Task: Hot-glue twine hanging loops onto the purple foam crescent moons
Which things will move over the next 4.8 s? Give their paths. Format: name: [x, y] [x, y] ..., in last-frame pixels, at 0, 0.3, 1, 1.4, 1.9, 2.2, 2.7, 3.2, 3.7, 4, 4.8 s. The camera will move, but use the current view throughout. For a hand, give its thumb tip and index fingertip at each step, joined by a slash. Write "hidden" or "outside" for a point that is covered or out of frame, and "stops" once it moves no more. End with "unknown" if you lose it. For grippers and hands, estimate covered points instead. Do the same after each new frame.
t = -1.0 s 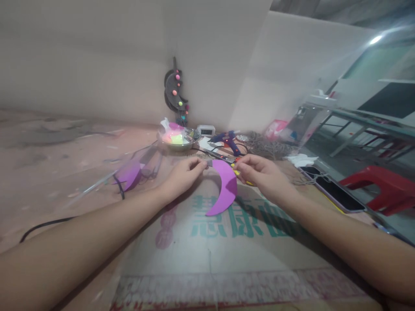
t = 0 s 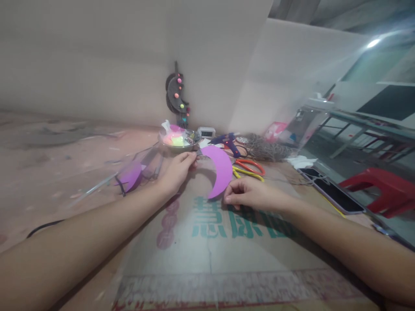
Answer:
purple foam crescent moon: [223, 171] [223, 171] [224, 177] [224, 178] [230, 189] [237, 166] [236, 165] [229, 151] [214, 137] [217, 141] [219, 144]
left hand: [198, 153]/[196, 164] [197, 153]/[196, 164] [200, 156]/[198, 166] [202, 157]/[198, 168] [209, 164]/[205, 174] [207, 161]/[206, 164] [212, 168]/[210, 179] [206, 162]/[204, 171] [196, 152]/[195, 162] [197, 153]/[196, 164] [200, 155]/[198, 165]
right hand: [225, 200]/[229, 205] [249, 162]/[255, 174] [242, 181]/[240, 185] [239, 194]/[233, 197] [234, 169]/[233, 169] [240, 163]/[242, 164] [241, 179]/[236, 177] [234, 170]/[239, 160] [226, 218]/[222, 224] [232, 179]/[234, 177] [251, 157]/[253, 164]

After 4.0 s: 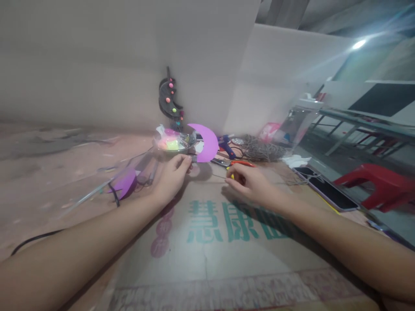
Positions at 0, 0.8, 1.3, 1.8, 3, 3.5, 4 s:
purple foam crescent moon: [210, 143] [212, 146] [204, 134] [89, 24] hidden hidden [206, 122]
left hand: [190, 157]/[190, 167] [194, 158]/[192, 169] [186, 144]/[193, 150] [63, 63]/[52, 68] [12, 52]/[22, 69] [55, 53]/[52, 63] [189, 145]/[186, 153]
right hand: [226, 182]/[228, 179] [244, 159]/[248, 166] [265, 166]/[260, 166] [301, 175]/[297, 178] [354, 148]/[354, 147] [298, 152]/[292, 144] [276, 158]/[278, 164]

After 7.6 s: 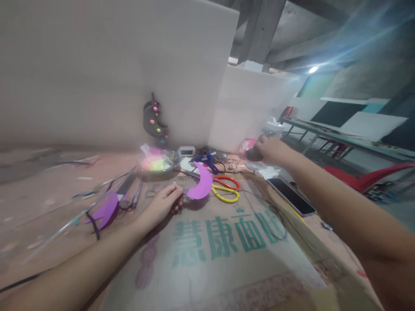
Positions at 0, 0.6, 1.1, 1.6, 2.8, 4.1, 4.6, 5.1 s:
purple foam crescent moon: [205, 182] [204, 185] [204, 197] stops
ball of gray twine: [255, 153] [352, 82] [330, 104] [357, 112] [271, 150] hidden [285, 135] [286, 133]
dark blue hot glue gun: [206, 161] [206, 161] [206, 161] [206, 161] [206, 161] [206, 173] [208, 161] [216, 165]
left hand: [186, 188]/[180, 198] [187, 191]/[180, 201] [211, 188]/[211, 185] [236, 168]/[233, 168] [233, 174]/[229, 169] [197, 175]/[208, 172] [201, 160]/[200, 158] [220, 155]/[220, 144]
right hand: [261, 158]/[256, 149] [336, 87]/[349, 71] [318, 111]/[325, 98] [345, 119]/[344, 107] [274, 154]/[267, 149] unknown

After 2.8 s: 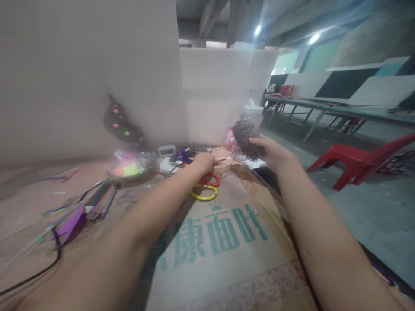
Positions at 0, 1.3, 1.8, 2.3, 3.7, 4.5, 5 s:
ball of gray twine: [246, 137] hidden [250, 117] [247, 115] [323, 89] [248, 150] [241, 154]
dark blue hot glue gun: [184, 157] [183, 172] [184, 158] [173, 162] stops
left hand: [216, 168]/[212, 164] [173, 174]/[187, 170] [178, 158]/[179, 156] [192, 151]/[192, 138] [168, 190]/[176, 187] [205, 157]/[205, 160] [201, 159]/[208, 147]

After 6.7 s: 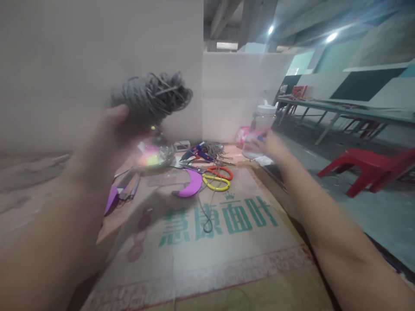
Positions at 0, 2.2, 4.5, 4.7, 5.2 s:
purple foam crescent moon: [193, 184] [193, 184] [180, 167] [189, 202] [311, 88]
ball of gray twine: [150, 99] [280, 131] [243, 159] stops
left hand: [141, 112]/[154, 103] [212, 192]/[211, 180] [177, 187]/[180, 183] [189, 196]/[197, 193] [226, 178]/[232, 174]
right hand: [251, 135]/[256, 137] [260, 140]/[264, 129] [219, 174]/[211, 155] [203, 193]/[183, 186] [281, 119]/[271, 118]

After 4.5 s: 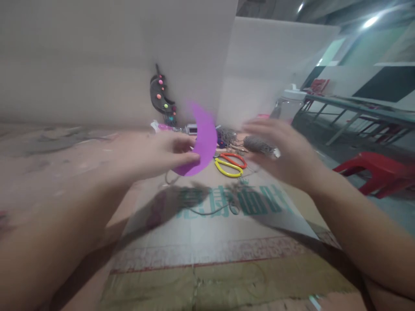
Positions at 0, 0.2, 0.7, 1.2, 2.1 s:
purple foam crescent moon: [206, 143] [215, 177] outside [320, 105] [265, 142]
left hand: [201, 162]/[202, 160] [216, 171]/[220, 171] [242, 163]/[248, 160] [248, 140]/[242, 144] [232, 132]/[229, 135]
right hand: [246, 153]/[239, 134] [228, 171]/[210, 161] [352, 85]/[339, 84] unknown

